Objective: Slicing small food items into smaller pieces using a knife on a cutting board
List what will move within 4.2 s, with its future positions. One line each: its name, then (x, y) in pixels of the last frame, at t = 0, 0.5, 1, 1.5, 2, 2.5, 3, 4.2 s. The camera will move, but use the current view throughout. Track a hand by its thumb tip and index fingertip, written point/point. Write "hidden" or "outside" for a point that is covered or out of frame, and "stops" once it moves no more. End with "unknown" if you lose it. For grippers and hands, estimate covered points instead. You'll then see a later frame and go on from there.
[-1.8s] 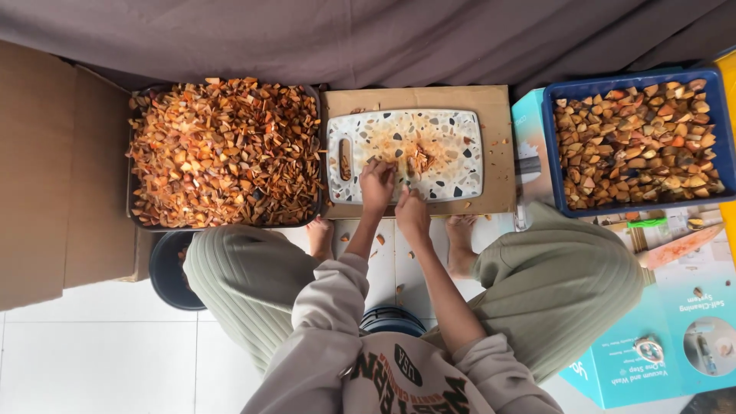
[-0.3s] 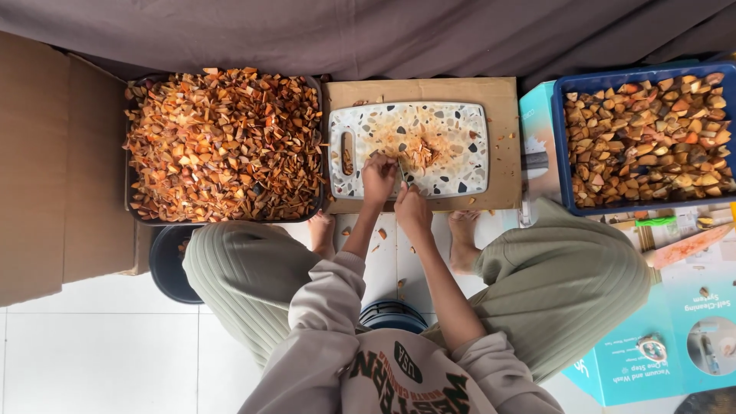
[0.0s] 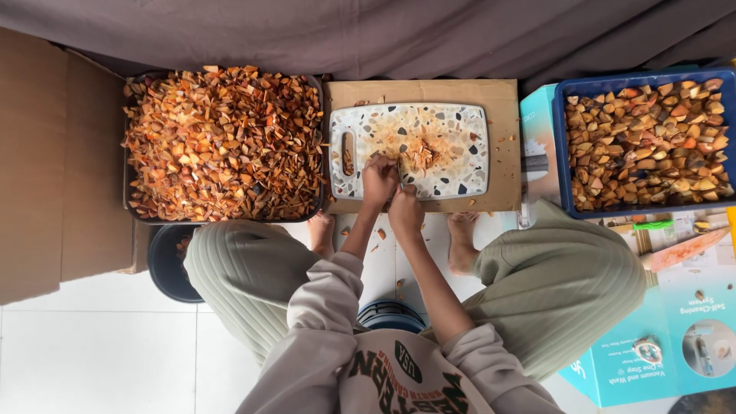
orange-brown food chunk: (394, 166) (396, 167) (382, 167) (379, 160) (382, 161) (399, 165) stops
left hand: (395, 167)/(395, 165) (396, 168)/(396, 165) (381, 167)/(380, 165) (374, 166)/(376, 154) (377, 166)/(378, 154) (398, 169)/(399, 162) stops
right hand: (399, 186)/(405, 194) (402, 199)/(408, 210) (396, 184)/(402, 197) (389, 187)/(395, 199) (391, 186)/(396, 198) (407, 188)/(409, 202) (403, 190)/(409, 200) (401, 184)/(407, 193)

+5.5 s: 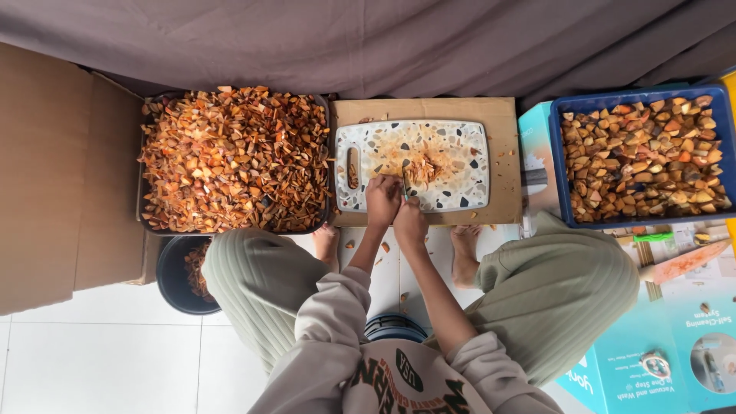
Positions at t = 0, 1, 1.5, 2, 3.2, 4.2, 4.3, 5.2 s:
small kitchen knife: (405, 187) (398, 194) (388, 201) (390, 198) (419, 191) (420, 190) (418, 189) (412, 192)
left hand: (400, 186)/(401, 184) (264, 198)/(254, 187) (225, 195)/(220, 192) (233, 200)/(226, 194) (390, 188)/(386, 171) (400, 177)/(394, 163) (403, 179)/(400, 168) (407, 182)/(407, 177)
right hand: (402, 198)/(410, 205) (399, 207)/(404, 218) (389, 212)/(395, 224) (393, 212)/(399, 223) (416, 203)/(421, 213) (416, 200)/(419, 213) (415, 200)/(418, 212) (410, 201)/(416, 208)

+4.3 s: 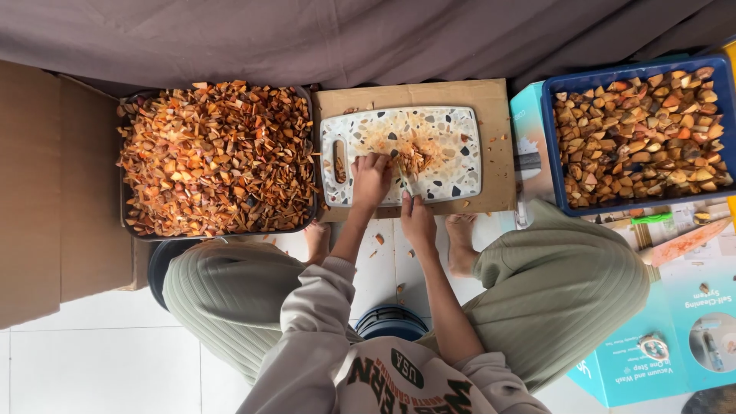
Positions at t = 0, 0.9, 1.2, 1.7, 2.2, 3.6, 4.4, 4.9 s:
orange-brown food chunk: (389, 161) (394, 173) (394, 173) (395, 175) (392, 175) (392, 175) hidden hidden
left hand: (392, 173)/(389, 161) (397, 176)/(397, 171) (397, 177)/(396, 174) (397, 176)/(396, 174) (394, 177)/(395, 175) (393, 178)/(393, 176) (364, 179)/(359, 165) (363, 174)/(360, 167)

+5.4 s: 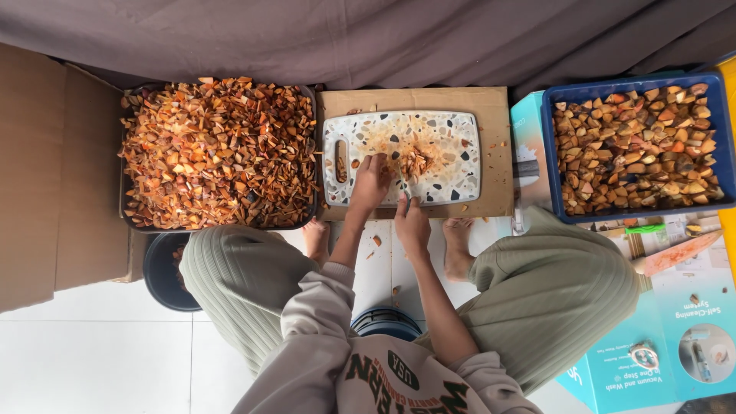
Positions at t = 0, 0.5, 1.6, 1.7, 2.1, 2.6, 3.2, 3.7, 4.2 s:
left hand: (394, 172)/(386, 155) (391, 178)/(391, 172) (390, 181)/(393, 173) (390, 180)/(393, 172) (388, 181)/(391, 179) stops

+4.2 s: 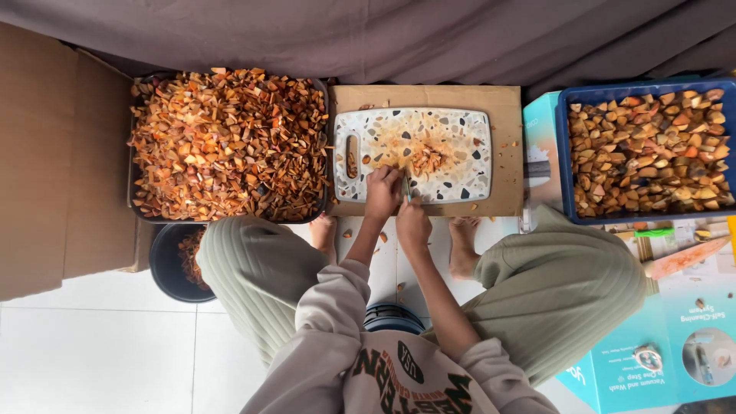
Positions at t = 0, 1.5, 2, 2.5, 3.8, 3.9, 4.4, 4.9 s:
small brown food piece: (366, 160) (366, 160) (366, 160) (366, 160) (365, 159) (367, 160) (399, 173) (400, 174)
left hand: (399, 178)/(401, 178) (399, 181)/(401, 178) (398, 183)/(401, 178) (399, 181)/(401, 178) (365, 165)/(363, 155) (369, 165)/(367, 158) (404, 185)/(400, 165) (402, 179)/(403, 170)

